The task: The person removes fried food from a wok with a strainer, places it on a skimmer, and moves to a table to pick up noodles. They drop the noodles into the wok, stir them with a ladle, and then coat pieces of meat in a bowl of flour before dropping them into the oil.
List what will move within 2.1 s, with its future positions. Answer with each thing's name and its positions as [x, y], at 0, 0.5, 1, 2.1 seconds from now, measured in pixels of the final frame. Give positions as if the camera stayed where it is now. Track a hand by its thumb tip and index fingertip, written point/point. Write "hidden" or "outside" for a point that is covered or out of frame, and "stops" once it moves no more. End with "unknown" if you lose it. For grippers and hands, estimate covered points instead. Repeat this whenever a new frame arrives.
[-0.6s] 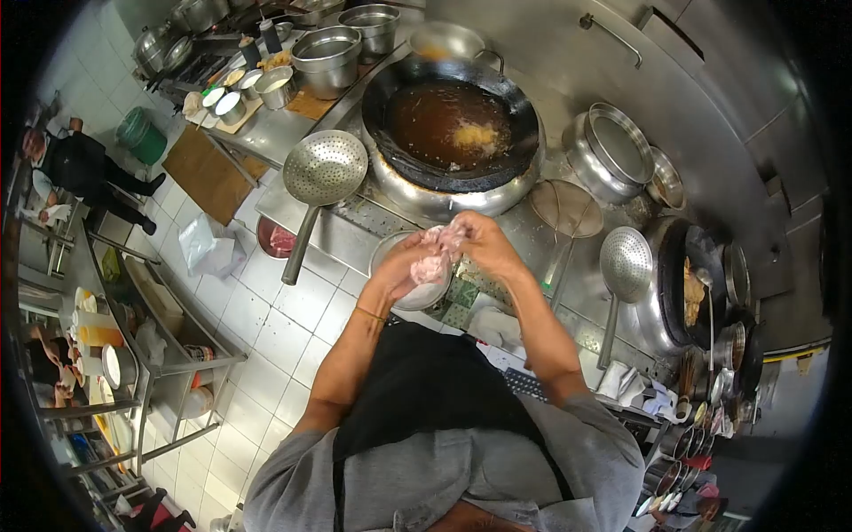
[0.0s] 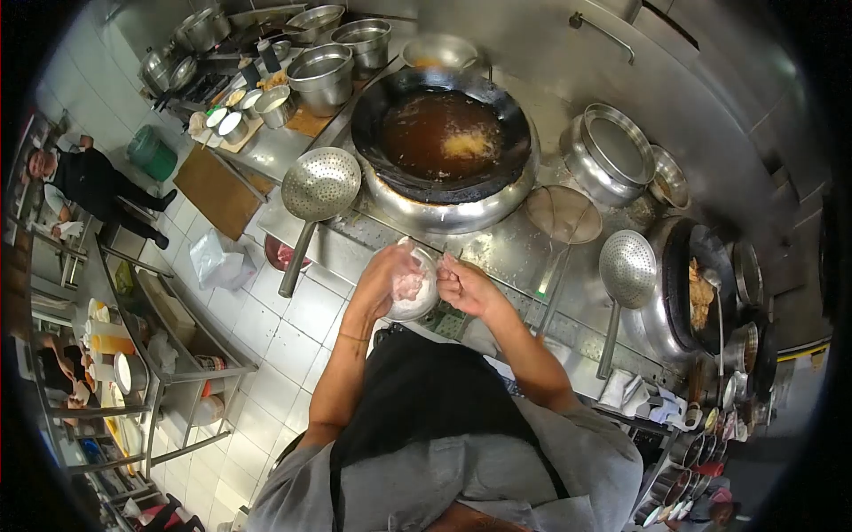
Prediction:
handful of floured raw meat pieces: [407, 283] [413, 284] [401, 280] [386, 250]
floured meat piece: [443, 270] [466, 185] [458, 167] hidden
left hand: [404, 253]/[416, 253] [425, 286]/[417, 261] [400, 273]/[412, 254] [378, 254]/[391, 237]
right hand: [447, 256]/[442, 259] [458, 193]/[454, 179] [468, 238]/[461, 239] [406, 256]/[393, 233]

